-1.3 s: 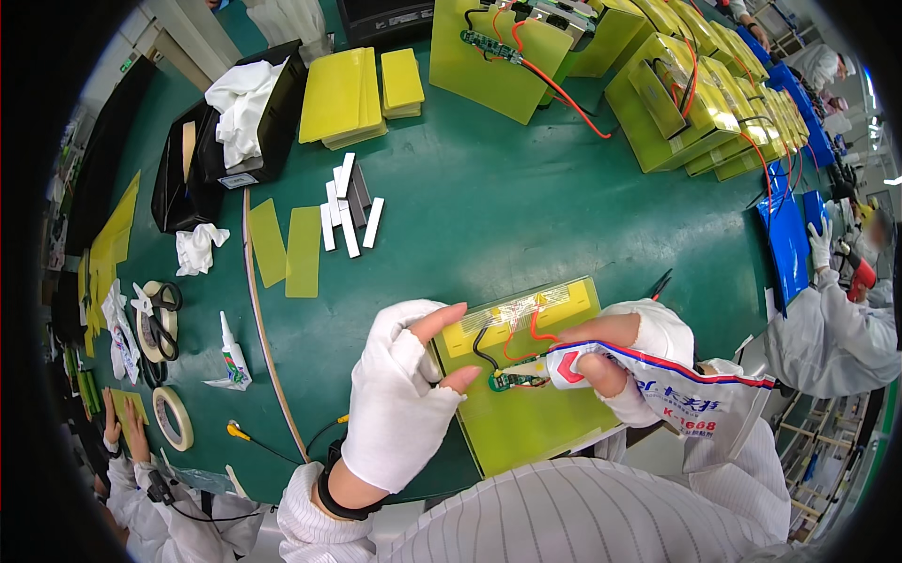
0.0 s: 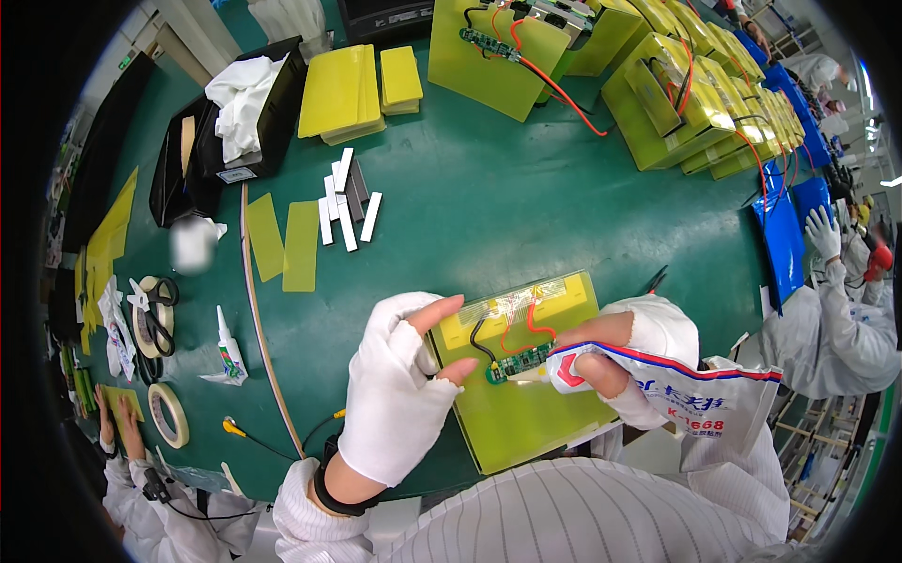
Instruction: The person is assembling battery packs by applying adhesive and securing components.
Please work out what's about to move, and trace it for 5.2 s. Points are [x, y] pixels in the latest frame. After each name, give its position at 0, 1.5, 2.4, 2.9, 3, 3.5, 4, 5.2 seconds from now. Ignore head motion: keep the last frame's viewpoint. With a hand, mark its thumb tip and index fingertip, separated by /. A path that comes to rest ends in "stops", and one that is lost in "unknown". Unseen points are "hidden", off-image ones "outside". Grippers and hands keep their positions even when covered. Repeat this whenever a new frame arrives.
white K-1668 adhesive tube: [668, 386] [670, 387] [678, 371] [679, 369] [678, 367] [681, 365] [681, 365] [690, 373]
right hand: [568, 366]/[565, 355] [568, 356]/[567, 340] [586, 343]/[583, 321] [586, 341]/[587, 324] [587, 340]/[587, 321] [587, 341]/[585, 323] [590, 340]/[591, 321] [602, 349]/[602, 335]

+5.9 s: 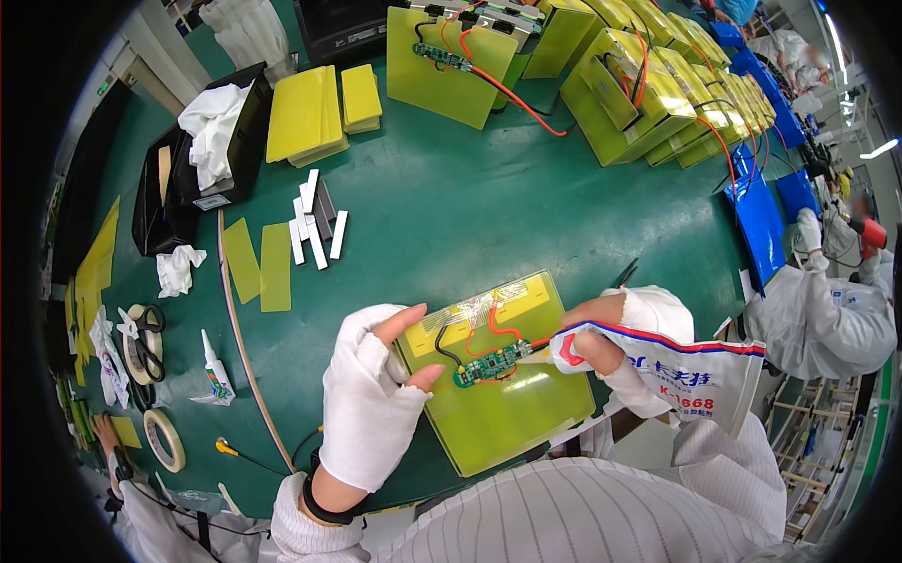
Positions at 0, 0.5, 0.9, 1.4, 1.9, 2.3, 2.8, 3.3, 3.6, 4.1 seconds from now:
right hand: [561, 349]/[565, 333] [567, 348]/[569, 329] [575, 337]/[576, 309] [570, 337]/[566, 316] [571, 336]/[565, 317] [573, 337]/[572, 312] stops

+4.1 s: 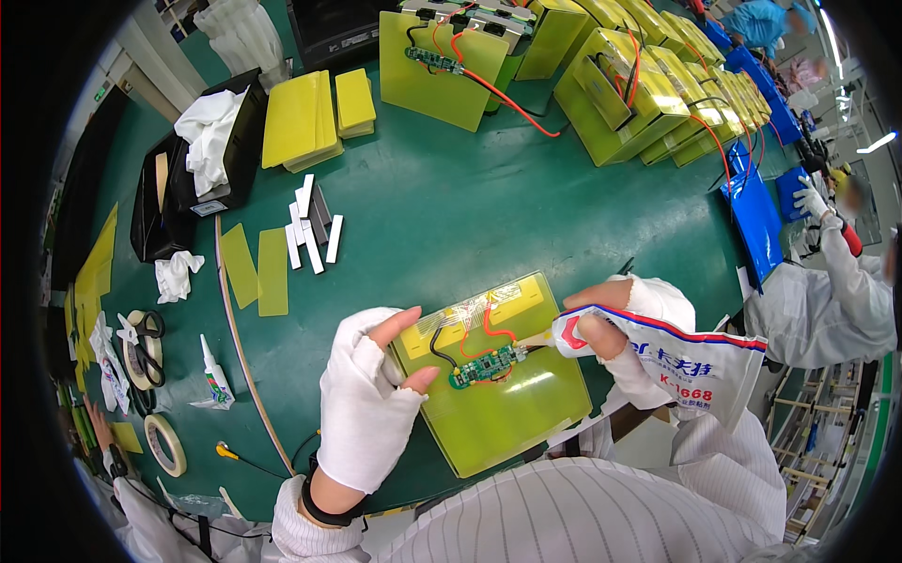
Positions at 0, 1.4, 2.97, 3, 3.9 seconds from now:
white K-1668 adhesive tube: [661, 350] [660, 360] [658, 370] [658, 370] [667, 371]
right hand: [565, 333]/[567, 310] [570, 344]/[568, 321] stops

